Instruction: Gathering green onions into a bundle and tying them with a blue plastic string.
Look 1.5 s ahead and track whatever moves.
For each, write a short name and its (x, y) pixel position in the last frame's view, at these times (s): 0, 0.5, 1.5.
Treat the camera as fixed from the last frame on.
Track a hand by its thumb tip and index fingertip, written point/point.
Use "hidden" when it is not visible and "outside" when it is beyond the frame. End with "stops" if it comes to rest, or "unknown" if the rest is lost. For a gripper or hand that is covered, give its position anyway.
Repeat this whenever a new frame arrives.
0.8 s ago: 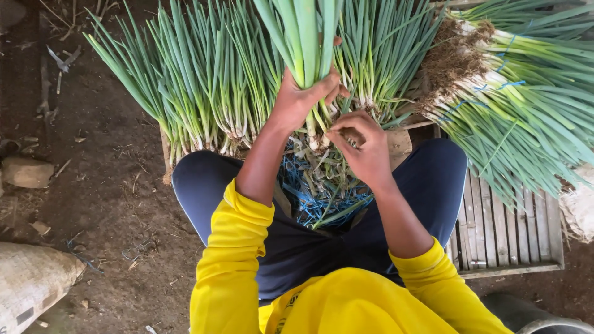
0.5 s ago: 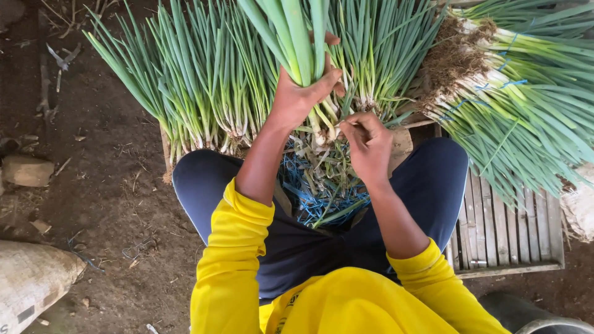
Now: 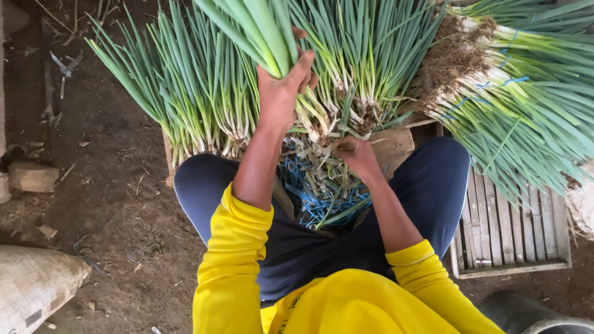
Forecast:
bunch of green onions: (281, 63) (280, 59) (302, 59)
left hand: (316, 57)/(307, 33) (305, 48)/(305, 36) (316, 60)/(288, 35)
right hand: (333, 153)/(333, 147) (339, 138)/(345, 119) (340, 160)/(339, 151)

